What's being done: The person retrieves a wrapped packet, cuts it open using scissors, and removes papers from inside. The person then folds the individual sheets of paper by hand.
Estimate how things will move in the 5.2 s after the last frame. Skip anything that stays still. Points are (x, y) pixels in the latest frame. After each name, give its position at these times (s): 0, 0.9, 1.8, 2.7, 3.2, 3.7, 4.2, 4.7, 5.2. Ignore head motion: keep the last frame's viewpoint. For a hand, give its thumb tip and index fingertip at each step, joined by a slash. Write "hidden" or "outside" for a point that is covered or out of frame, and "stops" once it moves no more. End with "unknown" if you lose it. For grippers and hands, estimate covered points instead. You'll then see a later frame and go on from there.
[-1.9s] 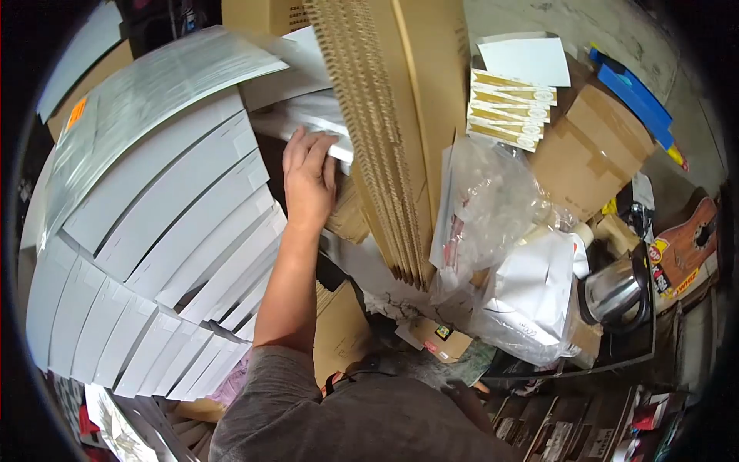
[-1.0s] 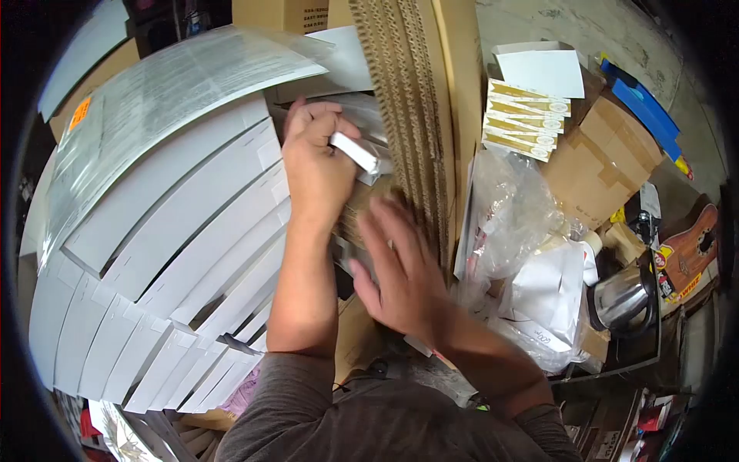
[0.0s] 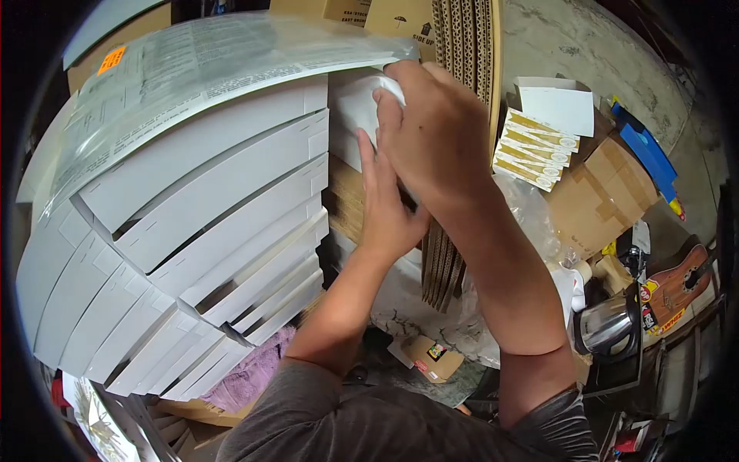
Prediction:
white wrapped packet with red tear: (360, 113) (398, 297) (461, 431) (446, 430) hidden hidden hidden hidden hidden
white wrapped packet with blue numbers on its edge: hidden (411, 172) hidden hidden hidden hidden (381, 145) stops
left hand: (427, 195)/(394, 134) (402, 320)/(409, 271) (448, 433)/(450, 420) (367, 419)/(363, 407) (293, 419)/(288, 413) (371, 346)/(368, 340) (401, 185)/(387, 166) (398, 187)/(397, 176) (395, 188)/(396, 171)
right hand: (390, 102)/(397, 85) (410, 384)/(411, 378) (471, 452)/(474, 437) (451, 434)/(449, 433) (470, 366)/(465, 369) (426, 460)/(421, 459) (446, 442)/(452, 435) (434, 403)/(440, 398) (384, 283)/(379, 261)

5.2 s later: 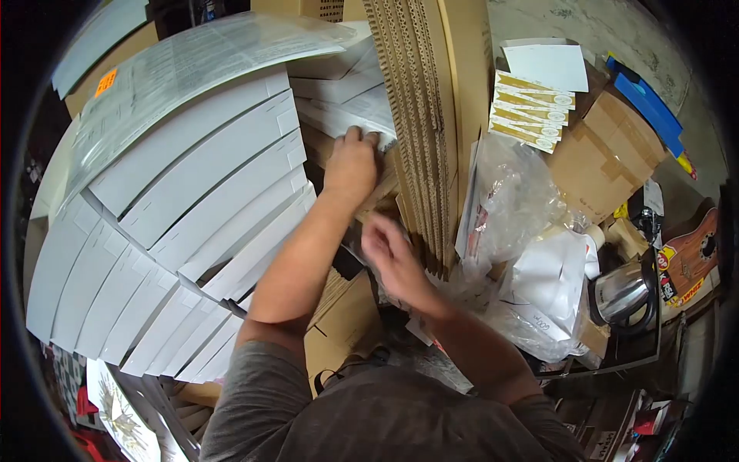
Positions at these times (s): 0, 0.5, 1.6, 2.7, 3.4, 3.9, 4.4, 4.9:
white wrapped packet with blue numbers on its edge: (352, 118) (355, 117) (347, 98) (335, 109) (457, 305) (499, 434) outside hidden
left hand: (372, 156)/(373, 139) (360, 151)/(349, 131) (381, 142)/(385, 127) (309, 168)/(314, 140) (365, 270)/(360, 237) (467, 401)/(473, 392) outside outside
right hand: (365, 249)/(360, 228) (369, 149)/(372, 147) (389, 148)/(395, 134) (331, 131)/(369, 109) (513, 339)/(539, 316) outside/(523, 459) outside unknown

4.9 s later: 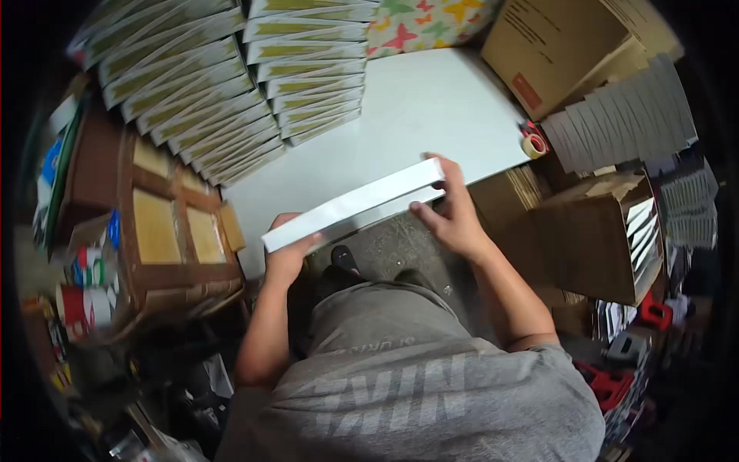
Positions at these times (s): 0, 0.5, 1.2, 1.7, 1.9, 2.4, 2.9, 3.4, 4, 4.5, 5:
white wrapped packet with blue numbers on its edge: (353, 206) (332, 214) (367, 199) (347, 171) (310, 197) (304, 196) (321, 197) (298, 194) (212, 230) stops
left hand: (314, 243)/(303, 223) (307, 220)/(300, 206) (369, 224)/(344, 209) (321, 193)/(310, 183) (318, 186)/(312, 163) (271, 215)/(265, 195) (301, 207)/(284, 184) (284, 265)/(255, 251) (235, 339)/(220, 333) (198, 318)/(200, 312) (165, 338)/(161, 339)
right hand: (417, 201)/(428, 163) (392, 197)/(387, 179) (409, 153)/(397, 143) (404, 140)/(403, 136) (391, 176)/(394, 173) (360, 234)/(389, 214) (376, 148)/(373, 123) (308, 190)/(307, 175) (181, 247)/(184, 214) (351, 297)/(360, 290) (356, 293)/(364, 285)

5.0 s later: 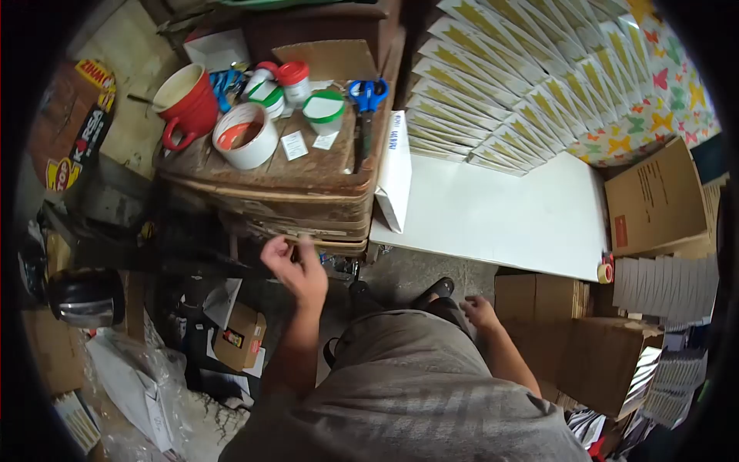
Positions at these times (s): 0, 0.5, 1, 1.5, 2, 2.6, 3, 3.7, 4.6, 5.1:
white wrapped packet with blue numbers on its edge: (395, 171) (395, 171) (395, 171) (395, 171) (426, 170) (454, 203) (457, 209) (522, 246) (522, 220) (518, 223)
blue-handled scissors: (366, 100) (368, 99) (509, 249) (519, 251) (528, 243) (550, 239) (534, 266) (560, 256) (589, 264) (587, 253)
left hand: (298, 239)/(286, 236) (387, 154)/(376, 142) (508, 262)/(515, 253) (495, 208)/(489, 185) (454, 162)/(444, 145) (475, 209)/(495, 196) (478, 209)/(484, 172) (535, 224)/(526, 201) (561, 232)/(564, 220) (559, 230)/(561, 218)
right hand: (462, 307)/(466, 305) (454, 292)/(453, 282) (529, 234)/(514, 234) (539, 266)/(533, 263) (530, 253)/(530, 256) (553, 240)/(549, 250) (535, 266)/(531, 277) (558, 264)/(563, 266) (594, 280)/(592, 279) (593, 263)/(590, 268)

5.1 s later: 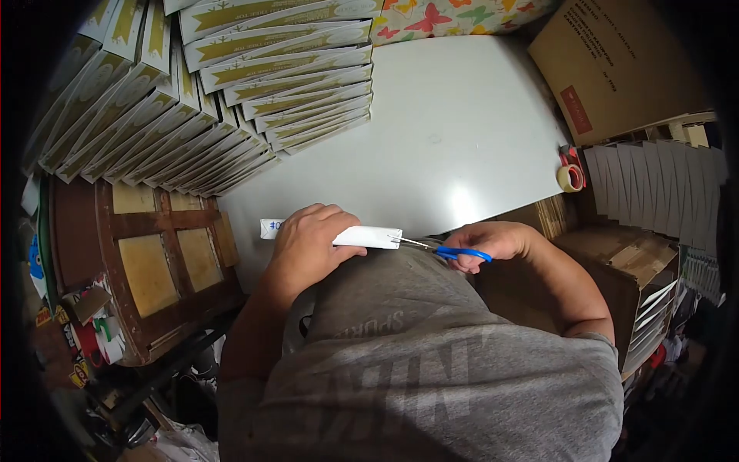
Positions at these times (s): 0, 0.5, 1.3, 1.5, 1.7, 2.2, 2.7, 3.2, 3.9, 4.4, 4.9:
white wrapped packet with blue numbers on its edge: (333, 234) (331, 242) (326, 251) (322, 250) (324, 251) (324, 251) (323, 250) (320, 251) (310, 248) stops
blue-handled scissors: (446, 251) (426, 250) (406, 251) (401, 249) (402, 245) (395, 244) (389, 241) (380, 239) (370, 237) (365, 246) (359, 244)
left hand: (358, 250)/(355, 230) (356, 256)/(354, 238) (297, 265)/(295, 240) (297, 265)/(294, 240) (299, 268)/(296, 243) (302, 266)/(299, 242) (304, 268)/(302, 242) (306, 267)/(303, 241) (302, 264)/(288, 238) (312, 268)/(294, 242) (311, 268)/(295, 243)
right hand: (460, 270)/(465, 269) (436, 267)/(449, 268) (419, 274)/(441, 267) (415, 274)/(437, 264) (417, 269)/(441, 260) (408, 267)/(433, 260) (401, 268)/(429, 249) (392, 268)/(418, 248) (383, 265)/(407, 249) (374, 275)/(401, 259) (371, 272)/(394, 257)

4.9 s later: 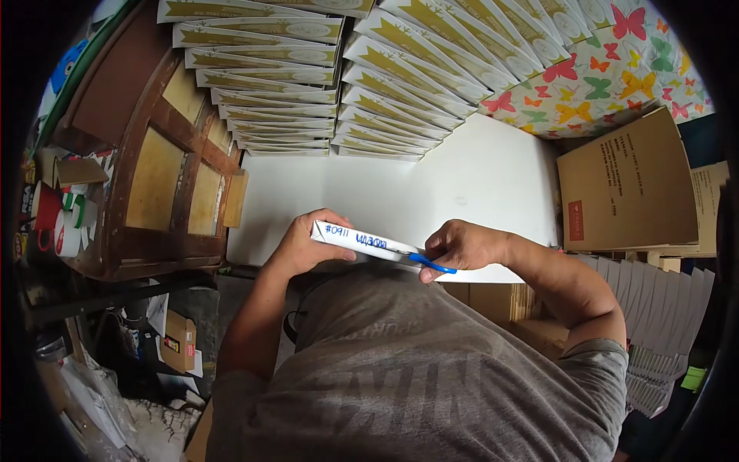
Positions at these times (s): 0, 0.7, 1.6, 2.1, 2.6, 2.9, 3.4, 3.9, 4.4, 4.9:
white wrapped packet with blue numbers on its edge: (373, 245) (373, 247) (376, 247) (374, 247) (382, 248) (380, 255) (392, 250) (404, 235) stops
blue-handled scissors: (415, 256) (404, 256) (392, 254) (381, 249) (371, 246) (393, 218) (455, 260) (494, 235) stops
left hand: (349, 261)/(345, 232) (350, 260)/(345, 232) (353, 261)/(347, 234) (353, 262)/(347, 236) (357, 263)/(352, 237) (356, 264)/(348, 237) (350, 232)/(350, 224) (372, 224)/(371, 212) (372, 252)/(385, 233) (376, 243)/(371, 234)
right hand: (423, 283)/(438, 278) (411, 282)/(428, 279) (398, 277)/(419, 271) (390, 276)/(410, 270) (381, 274)/(401, 267) (396, 245)/(414, 245) (443, 269)/(457, 272) (447, 238)/(446, 232) (433, 229)/(433, 224) (433, 254)/(428, 240)

